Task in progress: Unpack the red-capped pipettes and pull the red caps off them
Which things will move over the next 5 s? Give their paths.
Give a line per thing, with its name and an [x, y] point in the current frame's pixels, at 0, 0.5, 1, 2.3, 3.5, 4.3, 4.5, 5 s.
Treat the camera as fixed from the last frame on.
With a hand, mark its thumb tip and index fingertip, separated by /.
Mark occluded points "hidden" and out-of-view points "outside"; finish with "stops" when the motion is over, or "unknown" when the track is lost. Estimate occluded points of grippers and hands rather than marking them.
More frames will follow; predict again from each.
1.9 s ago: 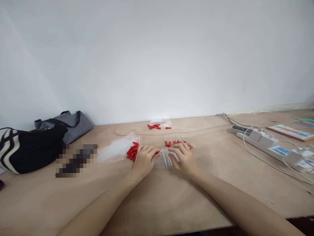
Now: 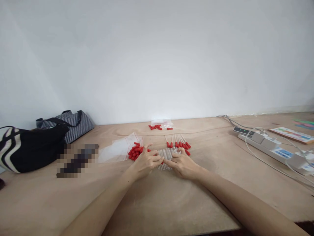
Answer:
clear glass pipette: hidden hidden hidden hidden hidden [177, 148] [176, 148] [169, 149]
red rubber cap: hidden hidden hidden hidden hidden hidden [172, 157] [159, 152]
left hand: [158, 160]/[164, 161] [159, 160]/[163, 162] [138, 142]/[140, 139] [156, 156]/[160, 153] [148, 159]/[148, 155] [165, 153]/[165, 150] [161, 154]/[164, 153] [160, 153]/[161, 152]
right hand: [173, 164]/[163, 160] [174, 165]/[162, 161] [185, 141]/[182, 144] [182, 142]/[182, 142] [186, 141]/[188, 145] [174, 146]/[172, 148] [172, 149]/[173, 149] [175, 145]/[176, 143]

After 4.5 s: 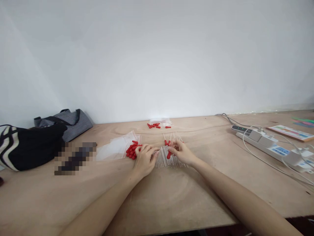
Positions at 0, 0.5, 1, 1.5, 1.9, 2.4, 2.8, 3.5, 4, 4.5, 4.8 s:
clear glass pipette: [173, 147] [166, 148] [168, 156] [164, 154] [175, 142] [172, 149] hidden hidden hidden hidden hidden
red rubber cap: [169, 155] [156, 151] [161, 157] [153, 154] [141, 141] [147, 144] [144, 145] hidden hidden hidden hidden
clear glass pipette: hidden hidden hidden hidden hidden hidden hidden [184, 135] [179, 142] [167, 150] [166, 154]
red rubber cap: hidden hidden hidden hidden hidden hidden hidden [185, 140] [168, 145] [157, 153] [160, 156]
left hand: [158, 153]/[161, 152] [157, 152]/[158, 151] [159, 155]/[160, 156] [151, 152]/[155, 153] [140, 141]/[144, 142] [143, 144]/[149, 147] [141, 137]/[147, 138] [147, 155]/[152, 157] [155, 152]/[157, 149] [158, 154]/[159, 153] [160, 156]/[161, 155]
right hand: [168, 147]/[170, 147] [172, 144]/[173, 141] [163, 157]/[165, 158] [168, 158]/[160, 156] [173, 142]/[173, 145] [168, 148]/[169, 147] [184, 138]/[186, 140] [182, 134]/[183, 139] [178, 137]/[178, 141] [167, 152]/[167, 147] [166, 155]/[165, 158]

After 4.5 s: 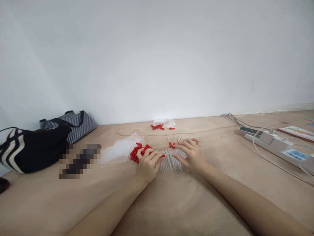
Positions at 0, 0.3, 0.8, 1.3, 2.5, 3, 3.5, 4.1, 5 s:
clear glass pipette: [173, 152] [172, 157] [174, 161] [173, 158] [162, 151] hidden hidden hidden hidden
red rubber cap: [162, 156] [165, 158] [168, 161] [166, 158] [155, 147] [155, 148] [155, 148] [155, 148] hidden
clear glass pipette: hidden hidden hidden hidden hidden hidden hidden [189, 144] [172, 159]
red rubber cap: hidden hidden hidden hidden hidden hidden hidden [176, 149] [166, 160]
left hand: [163, 156]/[164, 155] [166, 159]/[167, 157] [162, 158]/[167, 161] [162, 156]/[166, 159] [155, 152]/[161, 151] [158, 160]/[160, 161] [158, 160]/[160, 162] [157, 158]/[160, 157] [166, 160]/[166, 160]
right hand: [174, 154]/[173, 149] [172, 157]/[170, 160] [178, 162]/[169, 161] [178, 160]/[168, 158] [164, 153]/[162, 149] [189, 140]/[190, 143] unknown

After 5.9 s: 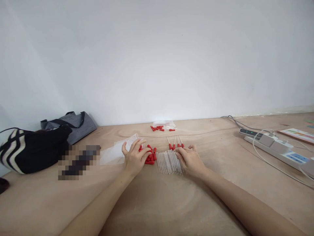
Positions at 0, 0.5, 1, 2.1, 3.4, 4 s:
clear glass pipette: [178, 156] [165, 151] [162, 158] hidden hidden hidden
red rubber cap: [149, 151] [144, 143] hidden hidden hidden hidden
left hand: [148, 150]/[150, 151] [147, 146]/[147, 146] [150, 147]/[152, 146] [158, 166]/[160, 164] [167, 158]/[168, 159] [165, 159]/[167, 161]
right hand: [179, 154]/[175, 153] [167, 147]/[166, 146] [161, 152]/[161, 151] unknown

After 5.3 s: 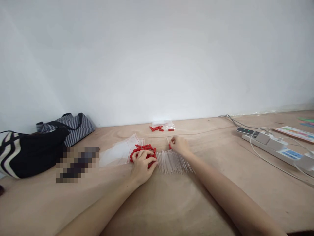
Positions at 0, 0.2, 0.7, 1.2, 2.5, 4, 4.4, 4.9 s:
clear glass pipette: hidden hidden [178, 141] [189, 142] [171, 158] hidden hidden hidden
red rubber cap: hidden hidden [179, 148] [179, 147] [160, 158] hidden hidden hidden
clear glass pipette: hidden hidden hidden [177, 140] [177, 140] hidden [179, 140] [187, 149]
red rubber cap: hidden hidden hidden hidden [180, 147] hidden hidden [176, 152]
left hand: [156, 163]/[157, 163] [159, 164]/[160, 165] [158, 163]/[160, 159] [164, 159]/[165, 153] [158, 155]/[158, 158] [141, 146]/[142, 146] [158, 159]/[160, 160] [163, 158]/[164, 154]
right hand: [172, 143]/[172, 144] [183, 141]/[184, 144] [176, 144]/[178, 147] [182, 143]/[183, 144] [183, 162]/[172, 158] [172, 140]/[173, 141] [177, 145]/[178, 144] [181, 152]/[183, 151]

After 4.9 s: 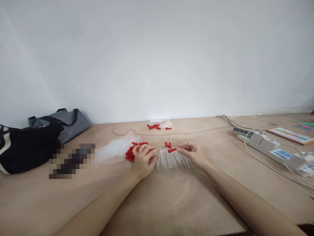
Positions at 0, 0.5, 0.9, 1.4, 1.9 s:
clear glass pipette: [183, 147] [171, 154] [171, 159] [171, 160] [184, 158]
red rubber cap: [172, 150] [161, 156] [164, 161] [164, 161] [131, 145]
left hand: [159, 155]/[160, 152] [163, 156]/[163, 156] [165, 160]/[164, 161] [162, 159]/[163, 162] [134, 144]/[133, 144]
right hand: [177, 150]/[179, 149] [173, 155]/[172, 152] [172, 161]/[167, 160] [174, 163]/[164, 158] [183, 148]/[180, 151]

